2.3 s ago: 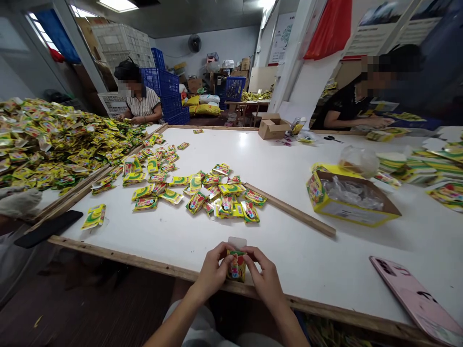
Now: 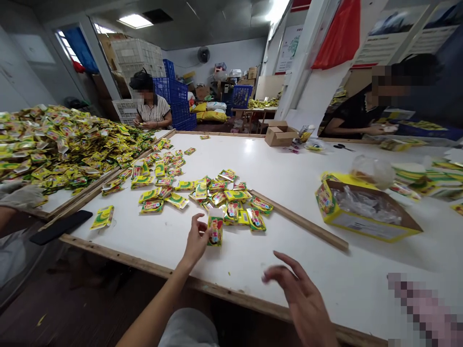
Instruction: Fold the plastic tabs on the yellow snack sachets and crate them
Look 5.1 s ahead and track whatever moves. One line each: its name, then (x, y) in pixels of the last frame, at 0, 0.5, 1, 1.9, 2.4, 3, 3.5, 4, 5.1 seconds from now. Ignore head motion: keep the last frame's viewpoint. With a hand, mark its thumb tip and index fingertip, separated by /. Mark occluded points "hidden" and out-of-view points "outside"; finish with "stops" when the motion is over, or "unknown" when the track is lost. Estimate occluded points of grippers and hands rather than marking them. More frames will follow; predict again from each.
yellow snack sachet: (215, 229) (247, 267) (249, 269) (245, 267) (302, 300) hidden hidden hidden hidden
yellow snack sachet: (231, 212) (231, 212) (231, 212) (231, 212) (231, 212) (245, 240) (248, 272) (244, 274) (245, 274)
left hand: (212, 228)/(206, 217) (241, 268)/(244, 258) (242, 257)/(244, 250) (242, 255)/(245, 256) (236, 245)/(234, 236) (239, 252)/(236, 232) (244, 272)/(244, 256) (242, 259)/(242, 250) (243, 261)/(244, 260)
right hand: (286, 273)/(274, 255) (253, 264)/(252, 255) (253, 260)/(251, 252) (249, 257)/(246, 256) (293, 284)/(289, 280) (274, 280)/(274, 269) (258, 274)/(258, 262) (254, 261)/(253, 252) (251, 261)/(248, 261)

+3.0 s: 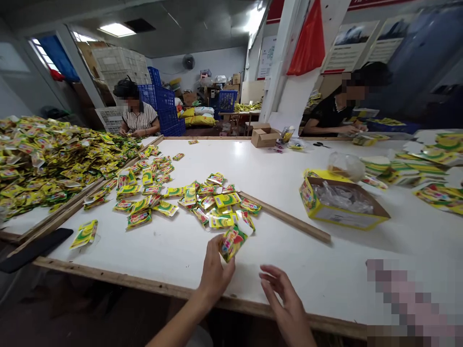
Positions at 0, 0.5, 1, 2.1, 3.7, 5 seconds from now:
yellow snack sachet: (232, 243) (236, 275) (231, 278) (232, 278) hidden hidden
yellow snack sachet: (222, 221) (222, 221) (222, 221) (222, 221) (230, 229) (233, 280)
left hand: (229, 255)/(224, 235) (233, 275)/(233, 259) (230, 262)/(230, 254) (232, 264)/(233, 263) (227, 238)/(227, 224) (232, 271)/(233, 259)
right hand: (262, 280)/(262, 269) (248, 276)/(247, 264) (242, 263)/(242, 253) (239, 263)/(237, 264) (294, 298)/(290, 291) (241, 267)/(239, 259)

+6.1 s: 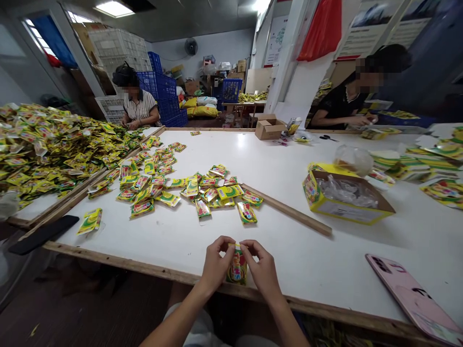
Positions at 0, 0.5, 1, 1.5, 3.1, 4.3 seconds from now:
yellow snack sachet: (237, 264) (248, 268) hidden hidden hidden hidden
yellow snack sachet: (203, 208) (203, 208) (205, 210) (243, 249) (226, 263) hidden
left hand: (235, 245)/(236, 245) (228, 242)/(232, 237) (208, 217)/(212, 220) (238, 252)/(236, 246) (228, 245)/(229, 245) (213, 215)/(206, 204)
right hand: (241, 244)/(240, 245) (260, 260)/(255, 259) unknown

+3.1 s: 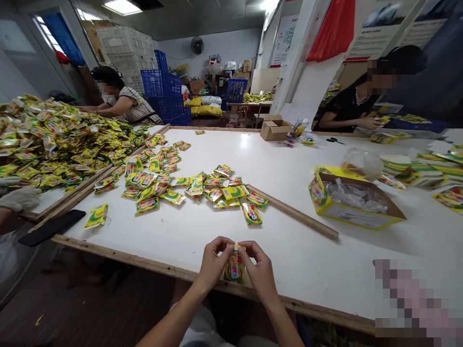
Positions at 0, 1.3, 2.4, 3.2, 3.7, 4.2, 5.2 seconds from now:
yellow snack sachet: hidden (216, 209) (230, 263) (230, 263) (237, 266) hidden hidden
yellow snack sachet: (235, 192) (235, 192) (235, 192) (235, 192) (235, 192) (235, 192) (225, 240)
left hand: (234, 245)/(235, 245) (218, 215)/(211, 204) (230, 250)/(231, 242) (229, 247)/(232, 246) (236, 265)/(231, 237) (234, 258)/(235, 250) (226, 248)/(220, 233)
right hand: (239, 246)/(239, 246) (282, 282)/(282, 282) (236, 250)/(234, 246) (236, 247)/(234, 248) (248, 255)/(244, 253) (314, 289)/(314, 280) (238, 250)/(238, 241)

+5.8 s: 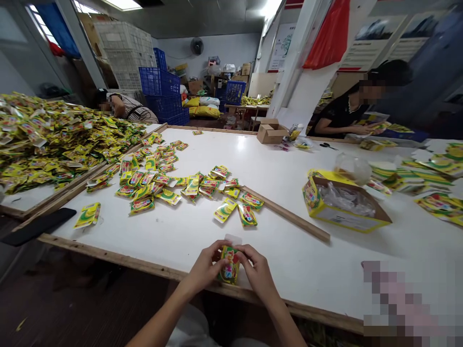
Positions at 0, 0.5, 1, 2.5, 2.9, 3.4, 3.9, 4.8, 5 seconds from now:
yellow snack sachet: (225, 210) (225, 210) (225, 210) (227, 212) (221, 268) (226, 266) (229, 258) (226, 266) (226, 266)
left hand: (231, 261)/(232, 242) (225, 250)/(227, 242) (228, 244)/(229, 244) (227, 220)/(227, 213) (221, 241)/(223, 228) (211, 252)/(214, 240) (230, 244)/(228, 244) (226, 251)/(227, 249) (226, 248)/(227, 245)
right hand: (237, 251)/(231, 248) (235, 249)/(233, 243) (232, 247)/(231, 247) (294, 292)/(291, 280) (226, 261)/(224, 242) (227, 256)/(229, 258) (240, 249)/(242, 246) (233, 253)/(230, 249) (232, 249)/(231, 248)

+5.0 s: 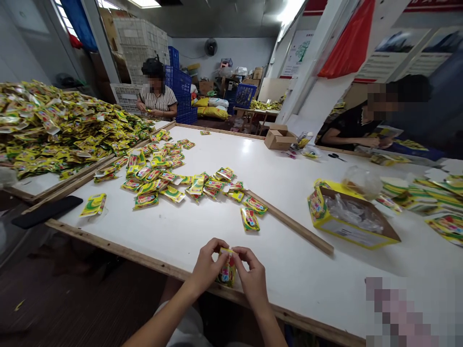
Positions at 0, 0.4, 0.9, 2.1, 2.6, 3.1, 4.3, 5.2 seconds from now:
yellow snack sachet: (196, 185) (196, 185) (196, 185) (196, 185) (193, 191) (233, 266) (233, 269) hidden
left hand: (228, 250)/(229, 247) (227, 249)/(228, 249) (229, 248)/(233, 251) (201, 201)/(200, 190) (201, 196)/(202, 185) (233, 257)/(233, 243) (232, 249)/(233, 251) (205, 211)/(205, 198)

